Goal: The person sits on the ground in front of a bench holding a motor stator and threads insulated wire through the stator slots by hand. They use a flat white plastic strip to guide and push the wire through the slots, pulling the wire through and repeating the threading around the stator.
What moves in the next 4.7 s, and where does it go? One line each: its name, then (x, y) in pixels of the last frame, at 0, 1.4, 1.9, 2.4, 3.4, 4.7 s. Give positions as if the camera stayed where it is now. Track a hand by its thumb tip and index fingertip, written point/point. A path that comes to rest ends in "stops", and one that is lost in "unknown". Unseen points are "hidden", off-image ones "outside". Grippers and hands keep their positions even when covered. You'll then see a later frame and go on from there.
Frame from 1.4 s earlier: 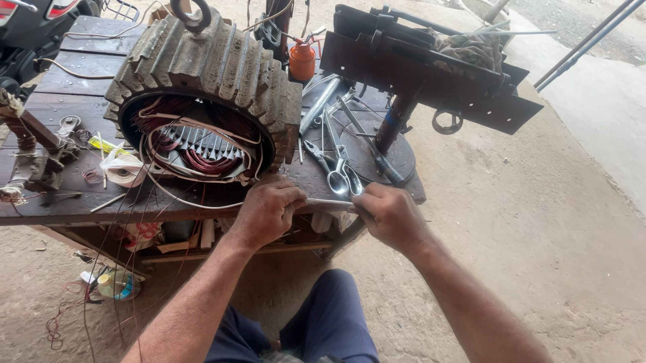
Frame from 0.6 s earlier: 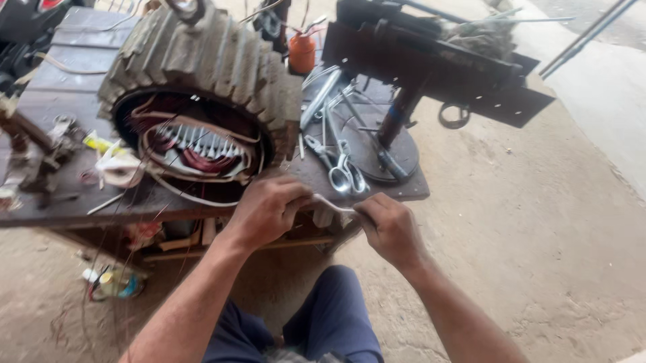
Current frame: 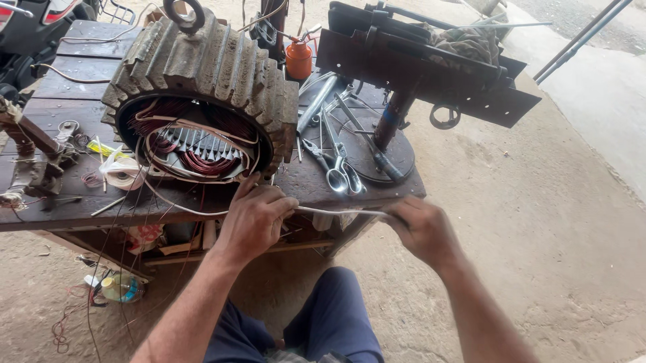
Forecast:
white-sleeved lead wires: (328, 212) (331, 216) (320, 223) (301, 199) (301, 216) (306, 237)
left hand: (290, 207)/(297, 199) (299, 201)/(311, 200) (299, 207)/(307, 210) (259, 177)/(271, 175) (304, 217)/(311, 206) (324, 256)/(331, 257)
right hand: (381, 217)/(386, 214) (422, 261)/(419, 262) (377, 268)/(384, 244) (367, 270)/(367, 261) (361, 285)/(360, 278) (359, 313)/(350, 310)

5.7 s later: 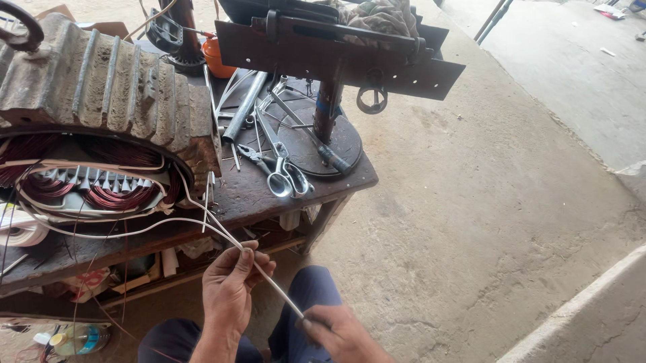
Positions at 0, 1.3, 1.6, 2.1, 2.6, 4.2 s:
white-sleeved lead wires: (236, 244) (245, 252) (234, 263) (242, 249) (246, 249) (245, 255)
left hand: (246, 251)/(255, 246) (248, 262)/(261, 262) (234, 270)/(251, 271) (245, 257)/(260, 258) (247, 252)/(260, 254) (271, 272)/(275, 269)
right hand: (309, 325)/(304, 326) (301, 332)/(296, 341) (297, 342)/(295, 344) (318, 343)/(313, 338) (331, 345)/(326, 340) unknown

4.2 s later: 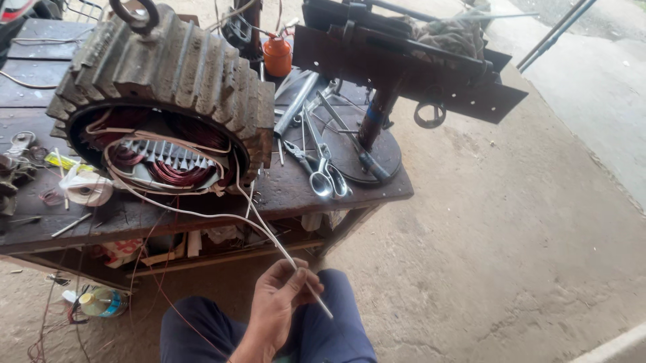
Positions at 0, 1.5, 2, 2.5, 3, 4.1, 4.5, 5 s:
white-sleeved lead wires: (281, 248) (280, 264) (290, 264) (271, 243) (272, 242) (270, 224) (275, 232) (270, 235)
left hand: (303, 269)/(307, 267) (302, 277)/(304, 282) (310, 276)/(308, 279) (255, 234)/(270, 228) (261, 236)/(270, 241) (274, 222)/(279, 228) (277, 227)/(282, 230) (273, 228)/(278, 231)

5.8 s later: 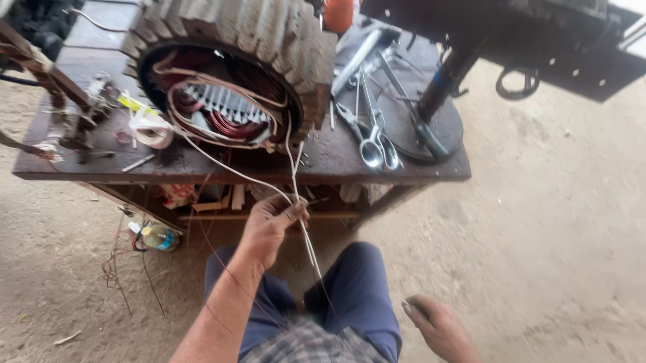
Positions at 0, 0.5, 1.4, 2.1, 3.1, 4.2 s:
white-sleeved lead wires: (299, 210) (300, 196) (317, 208) (317, 210) (325, 145) (313, 146)
left hand: (301, 203)/(304, 203) (309, 197)/(312, 199) (316, 200)/(321, 202) (312, 205)/(302, 200) (291, 145)/(284, 144) (296, 143)/(290, 131)
right hand: (406, 304)/(408, 302) (358, 139)/(348, 122) (358, 247)/(341, 244) (355, 252)/(353, 243) (407, 151)/(407, 151) (407, 241)/(404, 232)

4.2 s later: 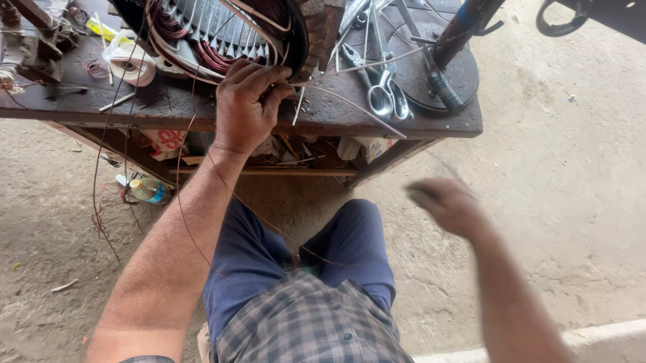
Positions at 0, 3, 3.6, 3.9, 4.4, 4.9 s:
white-sleeved lead wires: (318, 83) (302, 74) (311, 52) (328, 57) (331, 65) (359, 77)
left hand: (299, 79)/(293, 63) (308, 76)/(274, 50) (293, 59)/(273, 67) (293, 67)/(272, 68) (295, 68)/(270, 67) (347, 82)/(345, 58)

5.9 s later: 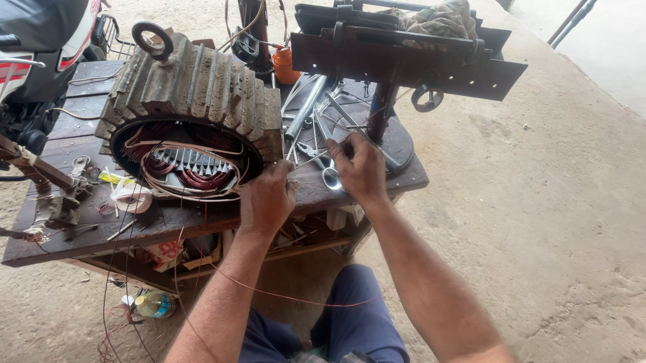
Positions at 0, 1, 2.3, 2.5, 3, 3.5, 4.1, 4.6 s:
white-sleeved lead wires: (305, 163) (304, 182) (309, 204) (312, 196) (311, 189) (310, 183) (315, 176) (298, 170)
thin copper wire: (262, 292) (262, 292) (262, 292) (262, 292) hidden hidden hidden (190, 261)
left hand: (298, 182)/(292, 168) (295, 190)/(292, 184) (289, 205)/(290, 200) (297, 197)/(295, 193) (294, 198)/(296, 191) (289, 186)/(290, 182) (273, 228)/(271, 215) (193, 261)/(199, 255)
right hand: (329, 141)/(341, 154) (328, 176)/(324, 172) (337, 190)/(345, 218) (342, 197)/(354, 218) (346, 187)/(358, 189) (354, 179)/(356, 180) (370, 185)/(369, 151) (328, 219)/(328, 212)

